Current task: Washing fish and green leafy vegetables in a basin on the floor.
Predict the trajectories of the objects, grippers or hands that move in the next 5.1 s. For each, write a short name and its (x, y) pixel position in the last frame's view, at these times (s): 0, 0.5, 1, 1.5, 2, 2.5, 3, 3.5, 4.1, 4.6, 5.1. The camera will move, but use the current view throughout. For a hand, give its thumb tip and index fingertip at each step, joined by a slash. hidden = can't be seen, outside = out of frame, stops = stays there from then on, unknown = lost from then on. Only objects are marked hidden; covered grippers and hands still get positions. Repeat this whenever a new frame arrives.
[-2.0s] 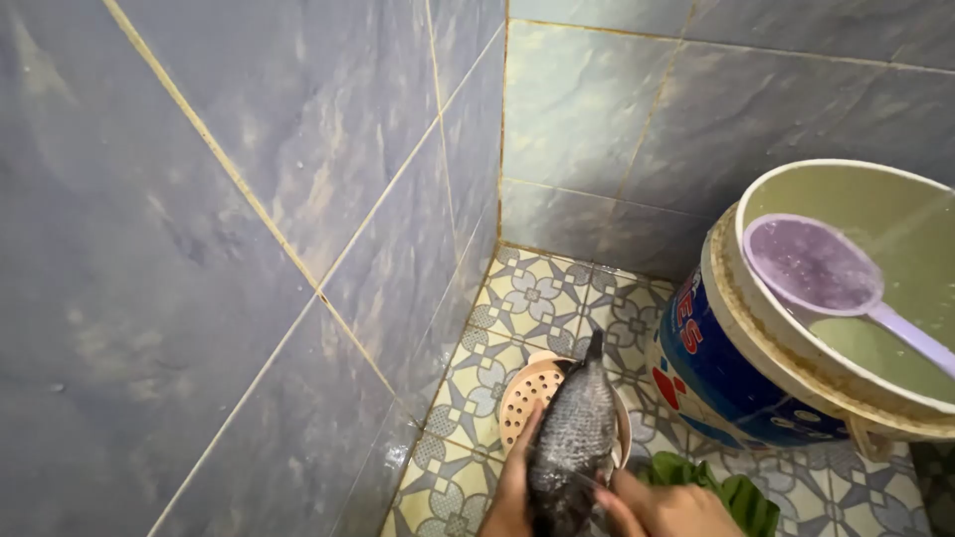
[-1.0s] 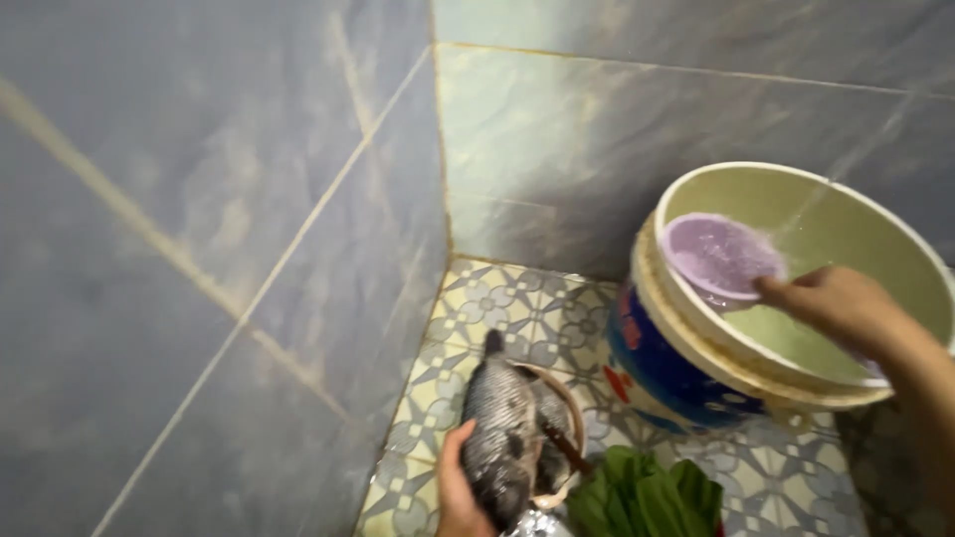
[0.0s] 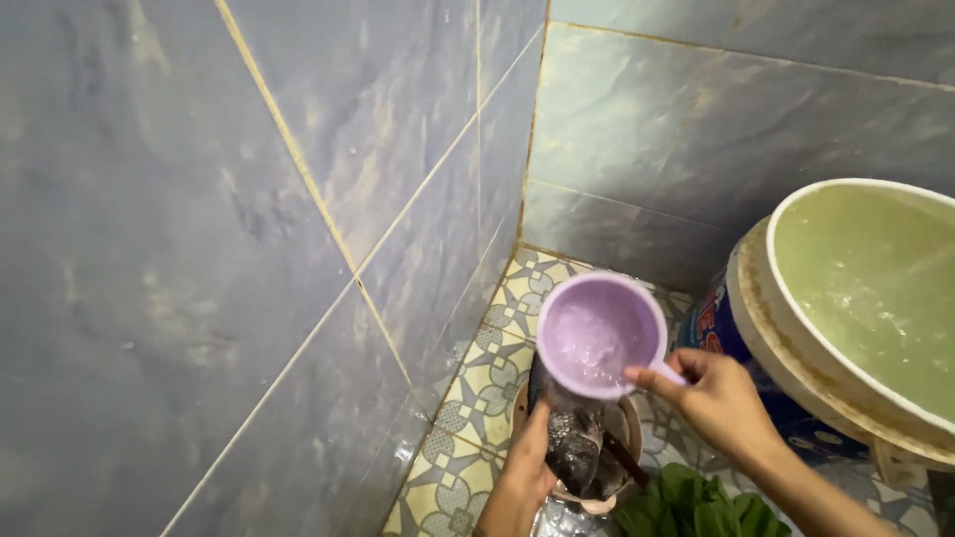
dark scaly whole fish: (567, 433) (561, 422) (571, 437) (557, 432) (575, 440) (567, 438) (567, 458) (565, 456) (552, 450) (567, 447) (569, 437)
purple plastic water dipper: (601, 334) (612, 344) (617, 338) (616, 349) (619, 355) (629, 349) (607, 355) (597, 369) (602, 359) (599, 353) (603, 341)
left hand: (546, 383)/(552, 400) (553, 393)/(561, 412) (532, 383)/(583, 405) (515, 376)/(569, 393) (539, 382)/(588, 373) (545, 407)/(600, 410) (531, 419)/(579, 417) (533, 406)/(582, 404) (535, 413)/(572, 433) (547, 410)/(584, 416) (559, 423)/(570, 399)
right hand: (637, 373)/(663, 398) (643, 380)/(681, 404) (648, 375)/(689, 395) (651, 384)/(688, 403) (656, 393)/(700, 409) (669, 392)/(714, 406) (645, 394)/(686, 396) (637, 408)/(683, 404) (640, 403)/(685, 404) (637, 397)/(687, 403) (641, 391)/(694, 395)

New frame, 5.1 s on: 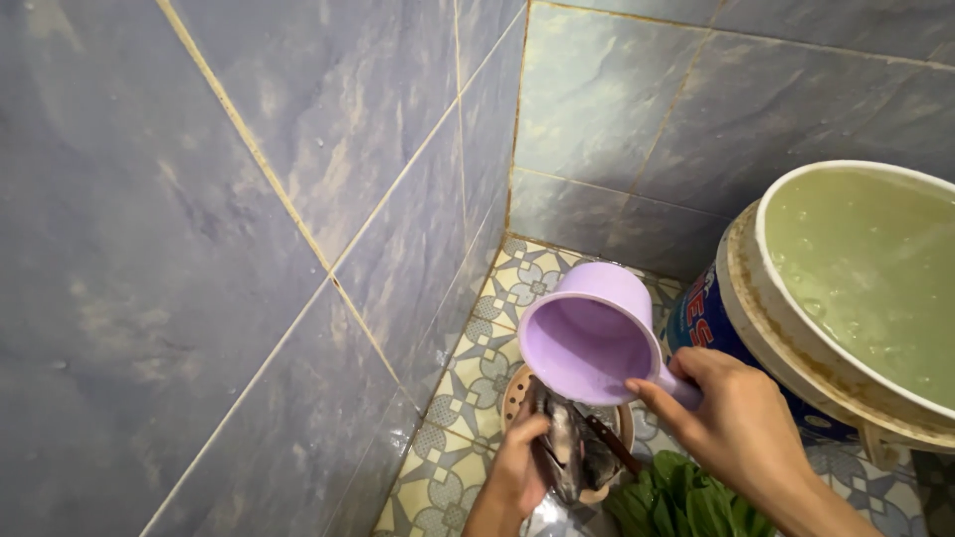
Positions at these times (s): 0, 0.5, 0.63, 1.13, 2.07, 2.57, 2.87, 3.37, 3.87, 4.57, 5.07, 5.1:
dark scaly whole fish: (558, 434) (561, 437) (561, 437) (564, 428) (551, 402) (561, 421) (569, 432) (561, 431) (564, 418) (574, 424) (584, 425) (584, 425)
purple plastic water dipper: (591, 337) (602, 337) (604, 336) (608, 340) (743, 250) (724, 285) (713, 305) (694, 338) (673, 354) (673, 348) (664, 357) (663, 357)
left hand: (548, 421)/(559, 395) (558, 428)/(548, 377) (556, 425)/(555, 380) (558, 441)/(575, 381) (560, 437)/(554, 371) (549, 397)/(583, 379) (539, 400)/(575, 374) (561, 421)/(561, 383) (550, 407)/(524, 381) (572, 417)/(527, 388) (569, 410)/(578, 390) (568, 410)/(575, 388)
right hand: (631, 388)/(685, 391) (654, 395)/(699, 394) (653, 393)/(700, 389) (668, 407)/(709, 410) (804, 357)/(813, 355) unknown

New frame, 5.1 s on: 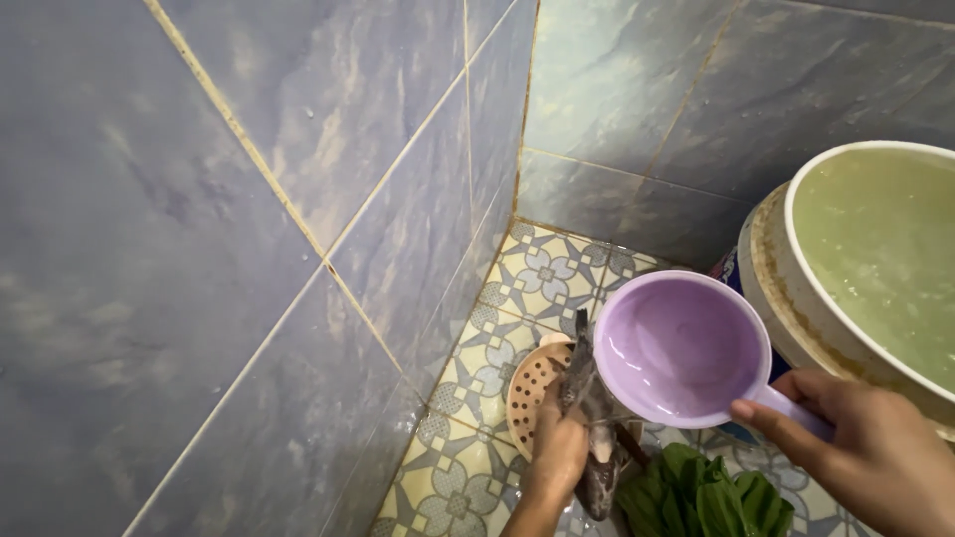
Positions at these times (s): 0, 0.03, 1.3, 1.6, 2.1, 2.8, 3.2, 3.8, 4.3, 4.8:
dark scaly whole fish: (594, 418) (594, 418) (582, 411) (585, 407) (578, 408) (565, 340) (559, 330) (581, 393) stops
purple plastic water dipper: (682, 349) (680, 349) (667, 354) (661, 348) (663, 347) (675, 328) (685, 315) (651, 324) (647, 329) (658, 317)
left hand: (578, 401)/(588, 381) (577, 401)/(585, 378) (562, 396)/(557, 379) (582, 415)/(567, 364) (550, 381)/(593, 390) (568, 341)/(550, 302) (563, 324)/(547, 283) (569, 386)/(577, 362) (578, 396)/(581, 365) (566, 386)/(576, 378)
right hand: (745, 417)/(776, 429) (743, 416)/(773, 428) (733, 415)/(763, 422) (727, 409)/(758, 411) (727, 410)/(759, 414) (737, 406)/(769, 417) (744, 397)/(775, 403) (707, 394)/(743, 392) (701, 399)/(733, 397) (717, 393)/(749, 389)

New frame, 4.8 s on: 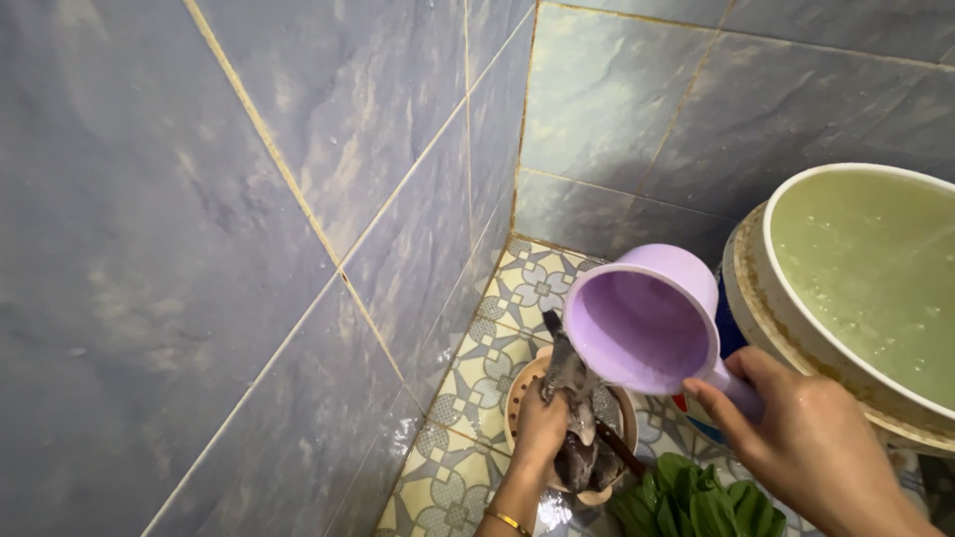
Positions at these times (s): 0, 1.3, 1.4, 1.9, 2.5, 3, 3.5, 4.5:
dark scaly whole fish: (573, 400) (578, 405) (576, 401) (553, 396) (586, 414) (599, 402) (586, 382) (548, 366)
purple plastic water dipper: (643, 321) (635, 312) (638, 315) (700, 253) (776, 175) (629, 289) (641, 292) (629, 328)
left hand: (560, 392)/(569, 385) (567, 375)/(618, 389) (565, 362)/(619, 370) (533, 369)/(581, 360) (568, 377)/(603, 390) (576, 369)/(611, 377) (593, 412)/(600, 352) (573, 412)/(537, 346)
right hand: (697, 391)/(728, 388) (690, 408)/(731, 405) (700, 406)/(739, 404) unknown

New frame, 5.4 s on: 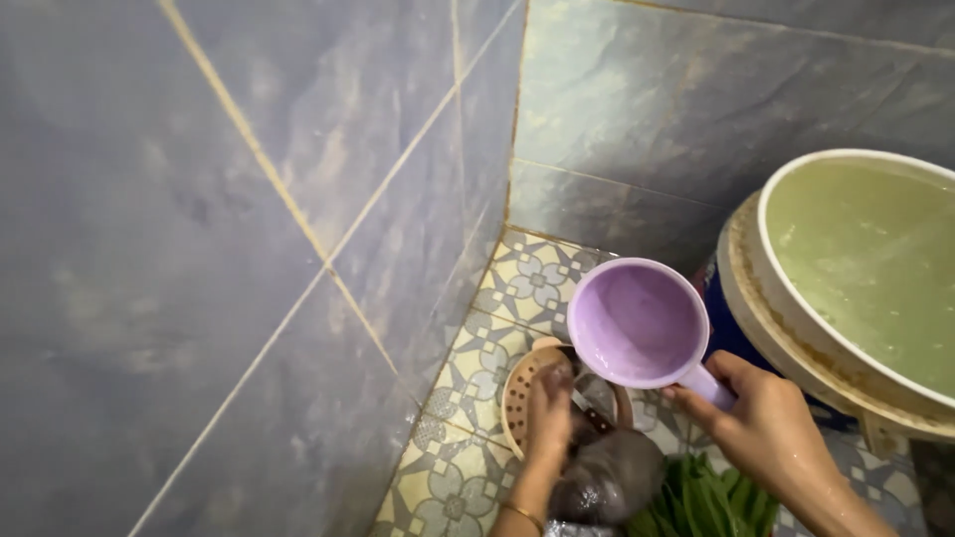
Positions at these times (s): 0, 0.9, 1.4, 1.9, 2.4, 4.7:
dark scaly whole fish: (609, 477) outside (560, 497) (597, 497) (601, 467) (596, 416)
purple plastic water dipper: (637, 322) (694, 370) (653, 403) (635, 400) (645, 375) hidden
left hand: (574, 385)/(565, 368) outside/(585, 536) (519, 431)/(573, 430) (567, 439)/(583, 438) (585, 419)/(592, 410) (564, 375)/(601, 363)
right hand: (666, 388)/(696, 388) (730, 452)/(752, 442) (709, 477)/(721, 449) (712, 476)/(728, 458) (716, 450)/(740, 440) unknown

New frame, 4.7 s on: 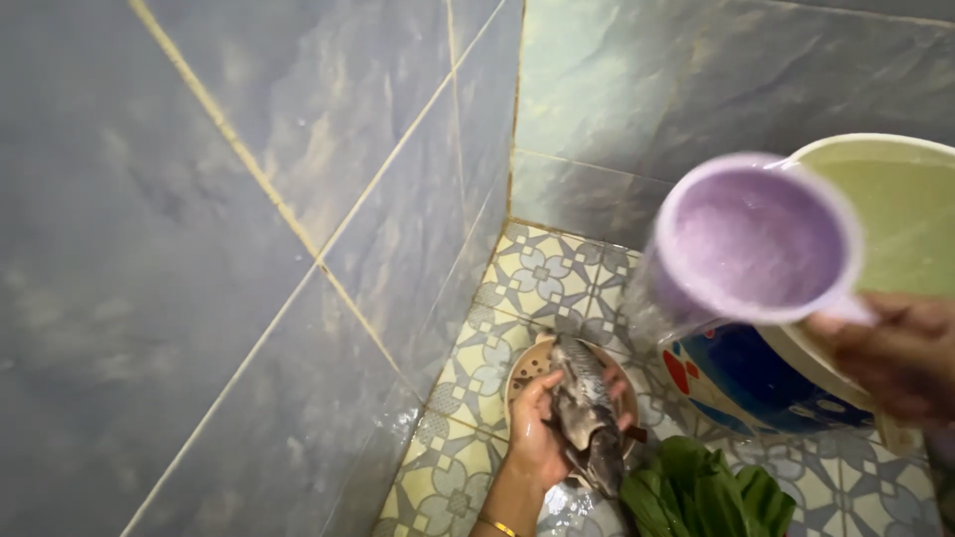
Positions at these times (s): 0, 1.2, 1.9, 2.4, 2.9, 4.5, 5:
dark scaly whole fish: (585, 412) (575, 412) (559, 408) (531, 386) (531, 386) (540, 381) (547, 411)
purple plastic water dipper: hidden (650, 355) (731, 319) (789, 294) (658, 304) hidden hidden
knife with brown wooden handle: (633, 433) (633, 433) (633, 433) (637, 367) (586, 367) (685, 488) (685, 488)
left hand: (554, 370)/(593, 357) (552, 372)/(572, 381) (557, 379)/(546, 347) (622, 393)/(622, 376) (594, 335)/(602, 329) (601, 410)/(556, 375) (557, 369)/(539, 350)

